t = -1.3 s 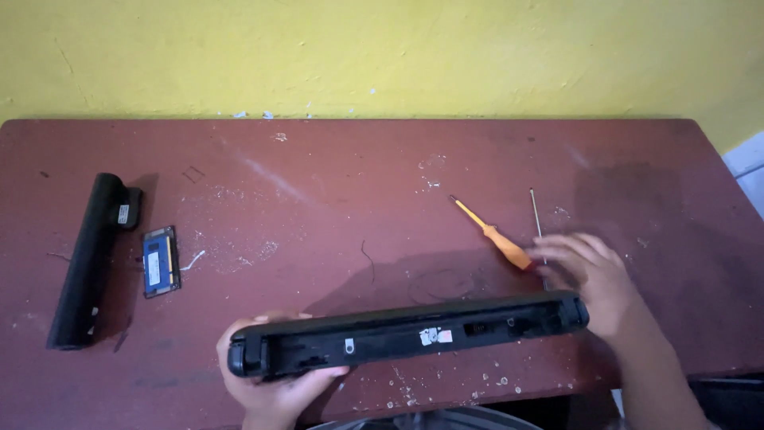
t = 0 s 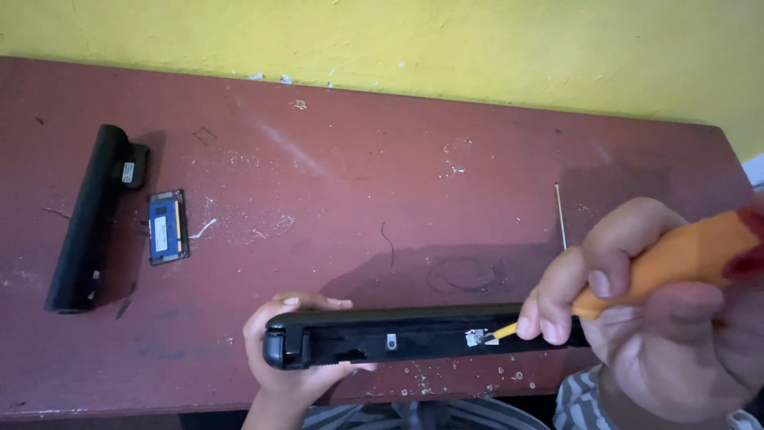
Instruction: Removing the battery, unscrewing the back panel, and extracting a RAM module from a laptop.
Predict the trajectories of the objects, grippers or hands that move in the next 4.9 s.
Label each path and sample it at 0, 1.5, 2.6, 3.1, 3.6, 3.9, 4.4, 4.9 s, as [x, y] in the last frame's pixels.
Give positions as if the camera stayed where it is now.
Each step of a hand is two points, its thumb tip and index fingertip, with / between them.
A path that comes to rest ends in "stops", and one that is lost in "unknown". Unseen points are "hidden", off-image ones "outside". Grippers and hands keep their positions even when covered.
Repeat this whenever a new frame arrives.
orange and red screwdriver: [639, 275] [627, 301] [688, 310] [648, 290] [650, 310] [634, 297] [620, 320] [627, 324]
black laptop: [444, 333] [448, 321] [446, 323] [447, 317] [442, 306] [443, 310] stops
left hand: [371, 370]/[294, 305] [376, 363]/[293, 295] [378, 362]/[303, 296] [378, 357]/[314, 295] [372, 347]/[296, 288] [377, 351]/[313, 295] [375, 348]/[299, 286] [376, 351]/[312, 293]
right hand: [696, 295]/[692, 246] [649, 312]/[740, 272] [762, 336]/outside [736, 306]/[751, 250] [677, 347]/[726, 334] [698, 320]/[734, 255] [699, 337]/[717, 307] [625, 379]/[733, 306]

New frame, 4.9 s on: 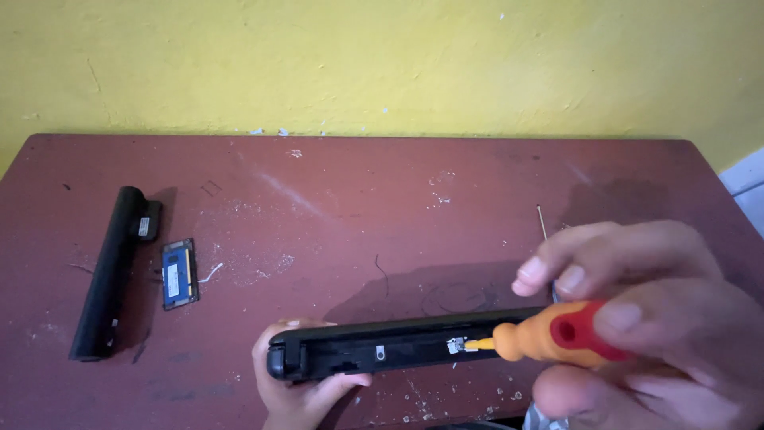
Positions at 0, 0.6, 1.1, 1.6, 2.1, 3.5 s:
orange and red screwdriver: [543, 336] [545, 332] [554, 327] [541, 310] [534, 320] [541, 337]
right hand: [553, 384]/[613, 315] [580, 364]/[594, 340] [629, 328]/[611, 342] [588, 323]/[611, 262] [593, 325]/[597, 293] [603, 341]/[608, 321]

